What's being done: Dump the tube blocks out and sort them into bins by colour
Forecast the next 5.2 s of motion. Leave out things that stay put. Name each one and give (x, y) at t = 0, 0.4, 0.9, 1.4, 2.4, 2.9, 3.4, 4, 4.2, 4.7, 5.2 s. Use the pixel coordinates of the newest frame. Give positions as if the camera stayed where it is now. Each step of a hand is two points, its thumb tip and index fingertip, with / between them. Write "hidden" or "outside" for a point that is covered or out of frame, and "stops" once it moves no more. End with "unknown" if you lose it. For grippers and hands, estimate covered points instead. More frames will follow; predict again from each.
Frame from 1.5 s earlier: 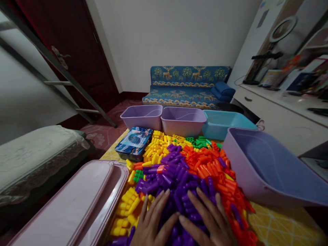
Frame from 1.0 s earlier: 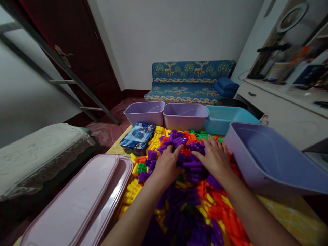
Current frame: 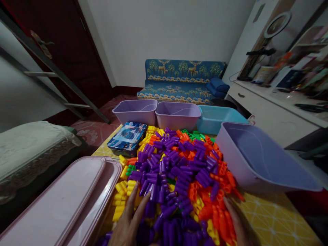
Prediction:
blue hinged tin box: (128, 139) (128, 139) (128, 139) (128, 139) (128, 139) (128, 139) (128, 139) (128, 139) (128, 139) (126, 134) (122, 131)
pile of colourful tube blocks: (174, 181) (175, 179) (173, 176) (176, 176) (173, 170) (171, 179) stops
left hand: (152, 228)/(150, 190) (179, 190)/(169, 156) (174, 143)/(168, 128) (152, 168)/(141, 154) (180, 166)/(175, 143) (153, 180)/(158, 157) outside/(140, 217) (116, 158)/(118, 143) (128, 159)/(128, 137) (132, 148)/(131, 145) (128, 140)/(133, 133)
right hand: (217, 226)/(224, 197) (191, 186)/(202, 161) (194, 149)/(200, 133) (224, 206)/(234, 186) (187, 159)/(188, 153) (193, 180)/(197, 150) (189, 245)/(178, 226) (133, 146)/(134, 144) (133, 147)/(133, 144) (142, 143)/(143, 138) (142, 145)/(144, 141)

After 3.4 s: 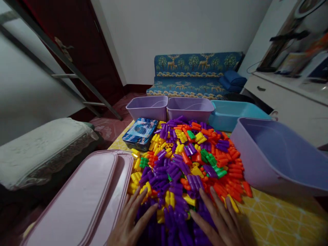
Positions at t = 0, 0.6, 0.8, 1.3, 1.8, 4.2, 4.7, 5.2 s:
blue hinged tin box: (140, 133) (140, 133) (140, 133) (140, 129) (136, 126) (198, 132) (205, 124) (214, 122)
left hand: (152, 238)/(155, 205) (132, 150)/(133, 137) (142, 152)/(141, 132) (145, 143)/(144, 140) (141, 135)/(146, 128) unknown
right hand: (202, 237)/(191, 217) (146, 141)/(147, 139) (146, 141)/(146, 138) (154, 138)/(155, 133) (154, 140)/(156, 136) (221, 148)/(215, 140) (225, 137)/(224, 126) (239, 139)/(233, 129)

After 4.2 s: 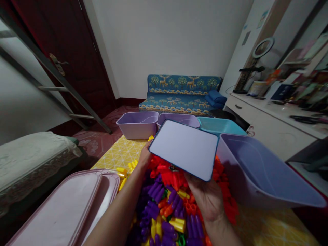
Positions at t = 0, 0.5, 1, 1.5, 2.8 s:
blue hinged tin box: (184, 149) (189, 141) (197, 140) (201, 140) (157, 142)
right hand: (205, 164)/(199, 157) (208, 154)/(206, 144) (219, 156)/(214, 147) (220, 157)/(217, 146) (160, 165)/(154, 152)

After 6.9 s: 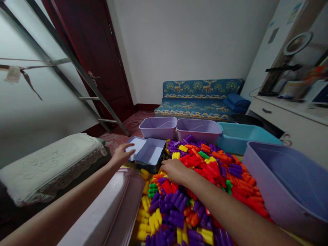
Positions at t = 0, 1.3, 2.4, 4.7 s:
pile of colourful tube blocks: (197, 190) (200, 196) stops
right hand: (166, 173)/(164, 174) (199, 161)/(201, 154) outside/(255, 234) outside/(227, 245)

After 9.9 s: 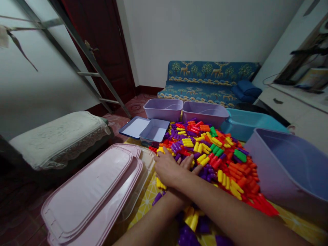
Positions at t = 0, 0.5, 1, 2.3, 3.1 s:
left hand: (198, 182)/(203, 167) (184, 199)/(183, 171) (181, 244)/(186, 200) (185, 139)/(176, 137) (206, 150)/(198, 138)
right hand: (159, 172)/(154, 173) (209, 184)/(202, 167) unknown

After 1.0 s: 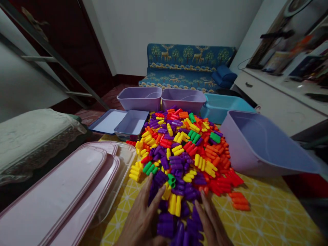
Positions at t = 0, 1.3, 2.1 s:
left hand: (162, 227)/(164, 188) (163, 128)/(155, 127) (181, 136)/(176, 125)

